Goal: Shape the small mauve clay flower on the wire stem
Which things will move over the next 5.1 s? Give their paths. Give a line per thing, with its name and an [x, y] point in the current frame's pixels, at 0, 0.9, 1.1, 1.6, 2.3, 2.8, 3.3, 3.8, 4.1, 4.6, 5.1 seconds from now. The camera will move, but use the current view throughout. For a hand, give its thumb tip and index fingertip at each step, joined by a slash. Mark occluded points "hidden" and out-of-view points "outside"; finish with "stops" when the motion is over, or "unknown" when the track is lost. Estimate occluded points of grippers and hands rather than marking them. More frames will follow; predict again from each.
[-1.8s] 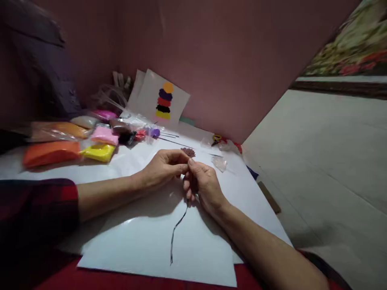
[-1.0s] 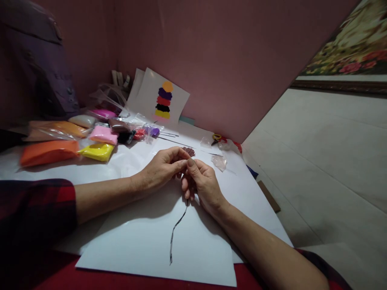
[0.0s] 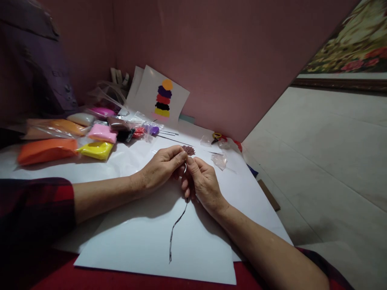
left hand: [191, 153]/[183, 165] [197, 152]/[188, 174] [198, 152]/[187, 175] [198, 151]/[186, 175] [196, 151]/[187, 174] [198, 152]/[186, 176] [198, 154]/[186, 174] [197, 153]/[188, 176] [197, 154]/[188, 176] [198, 154]/[187, 176] [194, 153]/[181, 172]

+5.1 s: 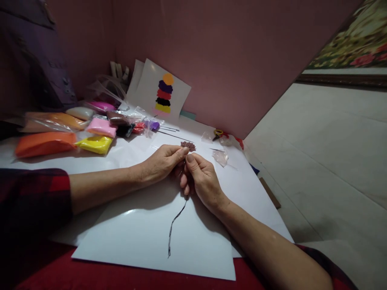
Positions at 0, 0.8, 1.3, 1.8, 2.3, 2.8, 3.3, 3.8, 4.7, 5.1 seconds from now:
left hand: [194, 148]/[181, 168] [191, 147]/[178, 168] [190, 146]/[180, 167] [191, 147]/[182, 167] [194, 150]/[185, 166] [191, 150]/[181, 166] [190, 152]/[182, 166] [191, 153]/[185, 165] [191, 153]/[189, 160] [190, 150]/[183, 163]

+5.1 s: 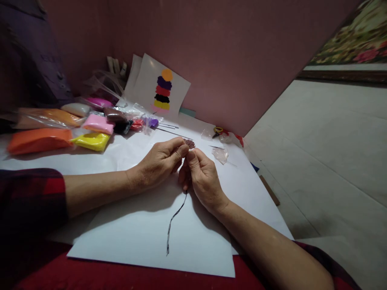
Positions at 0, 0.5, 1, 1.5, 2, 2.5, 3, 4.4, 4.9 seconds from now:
left hand: [189, 147]/[181, 160] [193, 144]/[184, 164] [193, 144]/[184, 168] [192, 144]/[182, 168] [192, 146]/[182, 167] [192, 146]/[183, 168] stops
right hand: [188, 148]/[186, 167] [185, 151]/[183, 170] [185, 151]/[183, 170] [184, 150]/[181, 171] [185, 151]/[181, 173] [184, 151]/[184, 173] [186, 152]/[181, 174] [186, 151]/[181, 174] [186, 152]/[178, 172]

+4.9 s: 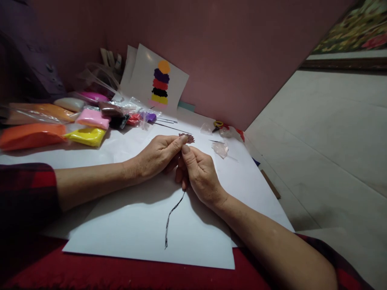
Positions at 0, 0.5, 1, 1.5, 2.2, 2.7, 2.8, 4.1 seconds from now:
right hand: [183, 145]/[176, 166] [186, 141]/[177, 166] [183, 143]/[181, 165] [186, 141]/[184, 164] [183, 143]/[181, 166] [184, 144]/[179, 167] [184, 144]/[179, 166] [182, 144]/[176, 167]

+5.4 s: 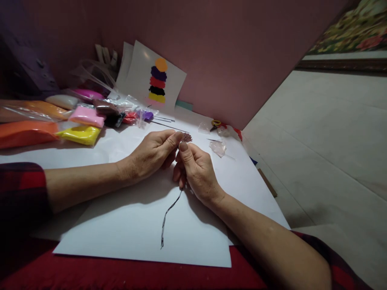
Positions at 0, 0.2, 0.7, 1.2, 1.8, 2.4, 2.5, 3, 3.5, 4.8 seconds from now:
left hand: [188, 132]/[175, 153] [190, 134]/[177, 155] [187, 131]/[173, 157] [191, 132]/[174, 159] [188, 134]/[174, 157] [189, 132]/[172, 159] [189, 133]/[175, 159] [190, 135]/[180, 158] [190, 135]/[176, 161] [191, 132]/[173, 159]

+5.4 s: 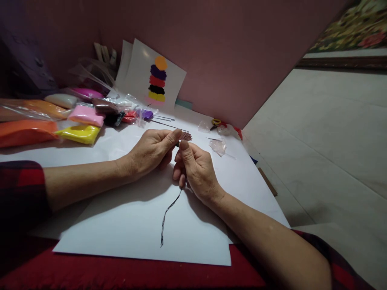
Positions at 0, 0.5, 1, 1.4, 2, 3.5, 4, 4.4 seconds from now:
left hand: [189, 130]/[173, 156] [190, 134]/[177, 157] [189, 132]/[172, 159] [188, 135]/[180, 154] [190, 133]/[177, 154] [187, 138]/[176, 143] [181, 137]/[176, 138] [177, 137]/[176, 138]
right hand: [180, 139]/[178, 162] [183, 136]/[182, 162] [183, 137]/[180, 162] [184, 136]/[178, 164] [182, 138]/[177, 163] [173, 145]/[173, 165] stops

